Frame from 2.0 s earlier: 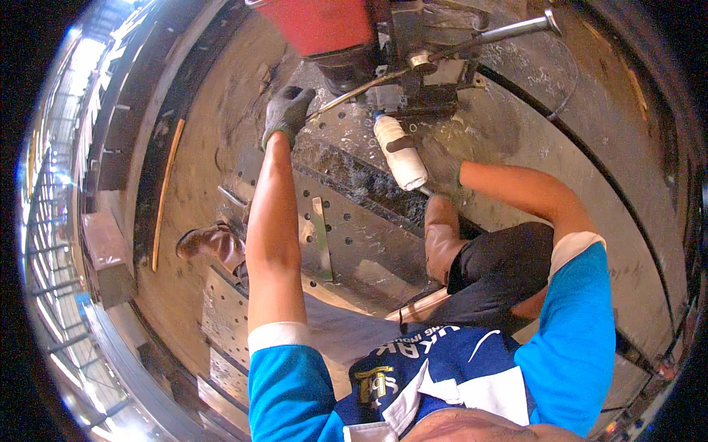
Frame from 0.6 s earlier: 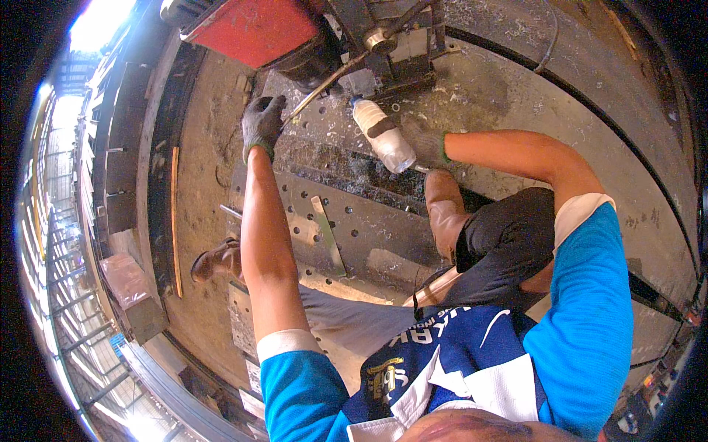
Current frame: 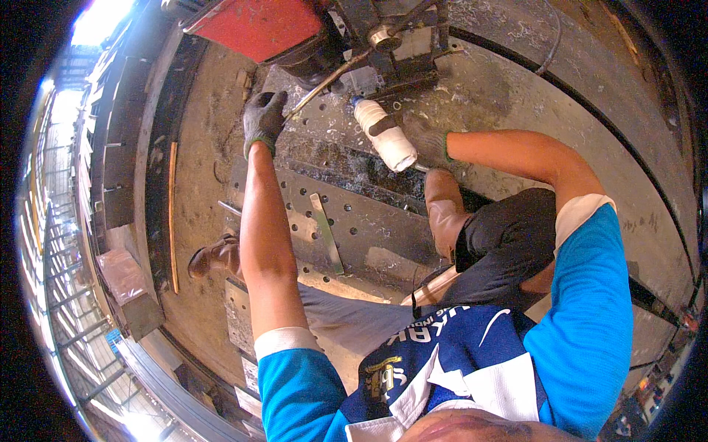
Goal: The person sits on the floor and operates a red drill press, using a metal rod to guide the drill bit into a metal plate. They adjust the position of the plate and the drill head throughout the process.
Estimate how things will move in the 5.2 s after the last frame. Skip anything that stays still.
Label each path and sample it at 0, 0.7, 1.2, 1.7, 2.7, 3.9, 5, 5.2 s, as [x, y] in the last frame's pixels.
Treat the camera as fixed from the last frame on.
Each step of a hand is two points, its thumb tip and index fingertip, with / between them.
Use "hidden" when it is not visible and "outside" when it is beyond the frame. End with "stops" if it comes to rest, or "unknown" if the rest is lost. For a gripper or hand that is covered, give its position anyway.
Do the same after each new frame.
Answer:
white plastic bottle with blue cap: [385, 135] [387, 136] [388, 133] [389, 132] [389, 133] [378, 132] [383, 130] [399, 137]
metal drill press feed handle: [382, 39] [383, 38] [384, 38] [391, 36] stops
right hand: [392, 123]/[375, 134] [397, 126]/[382, 135] [397, 123]/[382, 131] [390, 122]/[382, 130] [379, 130]/[378, 128] [378, 131]/[371, 130] [386, 123]/[380, 124] [405, 128]/[397, 138]

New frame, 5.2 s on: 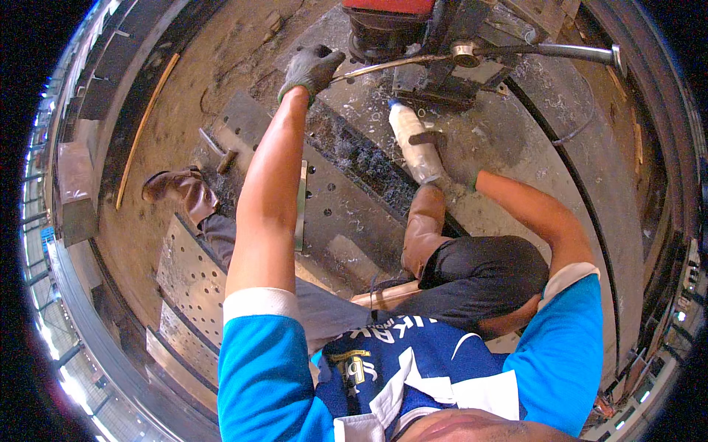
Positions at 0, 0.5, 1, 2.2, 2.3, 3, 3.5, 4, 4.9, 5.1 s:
white plastic bottle with blue cap: [416, 143] [412, 139] [384, 144] [422, 131] [426, 126] [418, 126] [405, 123] [405, 128] stops
metal drill press feed handle: [465, 53] [448, 52] [419, 46] [464, 61] [465, 56] [460, 56] [452, 56] [457, 58] [452, 53] [453, 53]
left hand: [341, 55]/[331, 58] [338, 52]/[324, 55] [323, 92]/[310, 73] [334, 95]/[337, 84] [344, 93]/[347, 82] [331, 89]/[330, 82] stops
right hand: [426, 137]/[413, 142] [419, 163]/[411, 162] [391, 144]/[383, 137] [418, 126]/[411, 126] [432, 123]/[423, 126] [419, 127]/[408, 126] [407, 124]/[400, 121] [398, 124]/[394, 118] [399, 121]/[399, 123] [400, 120]/[400, 123]

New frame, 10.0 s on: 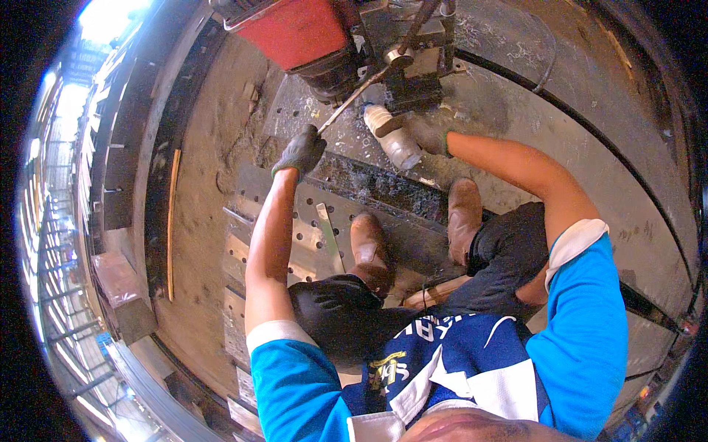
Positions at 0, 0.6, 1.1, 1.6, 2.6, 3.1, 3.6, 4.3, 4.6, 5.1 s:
white plastic bottle with blue cap: [393, 137] [393, 138] [388, 139] [397, 136] [386, 140] [395, 138] [399, 137] [378, 139] [388, 132] [380, 136]
metal drill press feed handle: [397, 59] [392, 58] [387, 58] [397, 58] [384, 58] [396, 57] [402, 56] [382, 64] [397, 60] [388, 61]
left hand: [323, 140]/[315, 135] [320, 142]/[310, 138] [318, 142]/[308, 138] [320, 143]/[310, 137] [316, 147]/[307, 141] [324, 142]/[315, 138] [326, 142]/[317, 137] [312, 152]/[305, 146] [325, 142]/[317, 137] [320, 151]/[312, 145]
right hand: [384, 131]/[381, 135] [382, 131]/[379, 133] [380, 131]/[377, 134] [381, 131]/[378, 134] [376, 133]/[373, 137] [382, 131]/[379, 135] [384, 130]/[381, 134] [368, 134]/[366, 135] [380, 130]/[378, 131] [375, 135]/[373, 135]

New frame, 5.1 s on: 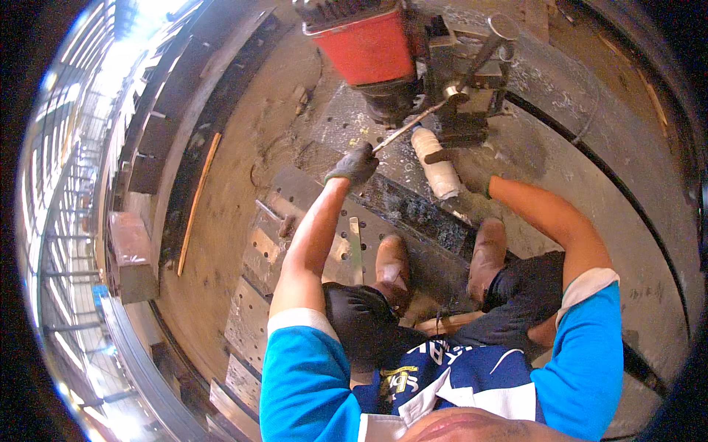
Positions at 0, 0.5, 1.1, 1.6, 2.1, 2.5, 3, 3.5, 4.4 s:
metal drill press feed handle: [455, 94] [470, 93] [466, 92] [455, 92] [447, 91] [458, 93] [450, 88] [460, 92] [459, 87]
right hand: [431, 161]/[429, 161] [447, 158]/[444, 155] [446, 159]/[435, 160] [444, 160]/[433, 165] [439, 158]/[429, 165] [446, 155]/[435, 161] [440, 154]/[428, 162] [448, 155]/[435, 163] [451, 152]/[439, 154]

